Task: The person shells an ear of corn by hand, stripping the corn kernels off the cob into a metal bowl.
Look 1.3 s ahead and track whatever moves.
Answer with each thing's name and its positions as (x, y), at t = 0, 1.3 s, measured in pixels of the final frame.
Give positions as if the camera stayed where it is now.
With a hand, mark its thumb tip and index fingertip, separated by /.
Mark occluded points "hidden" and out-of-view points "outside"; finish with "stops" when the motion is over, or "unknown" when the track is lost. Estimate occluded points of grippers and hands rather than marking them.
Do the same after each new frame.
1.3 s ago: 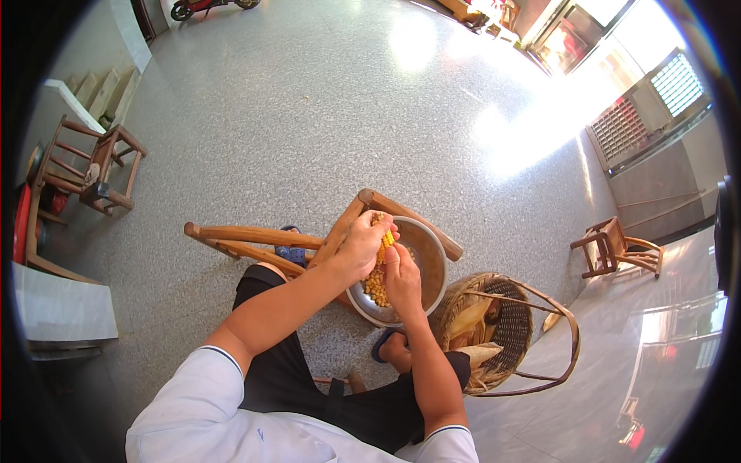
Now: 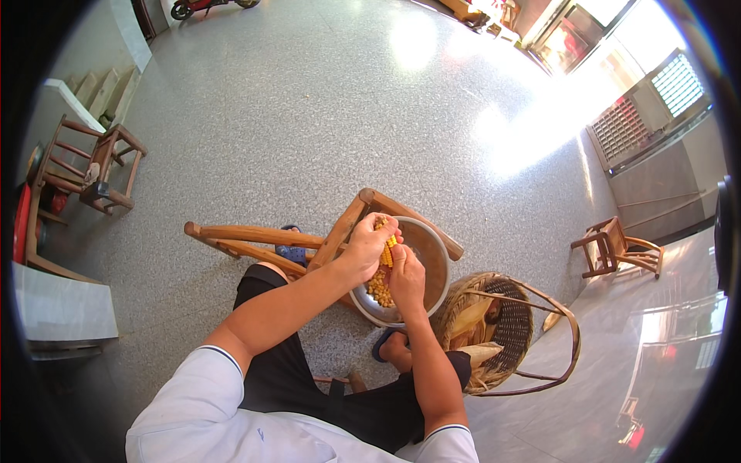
partly shelled ear of corn: (389, 263) (412, 260)
right hand: (398, 245)/(388, 250) (424, 241)/(406, 252)

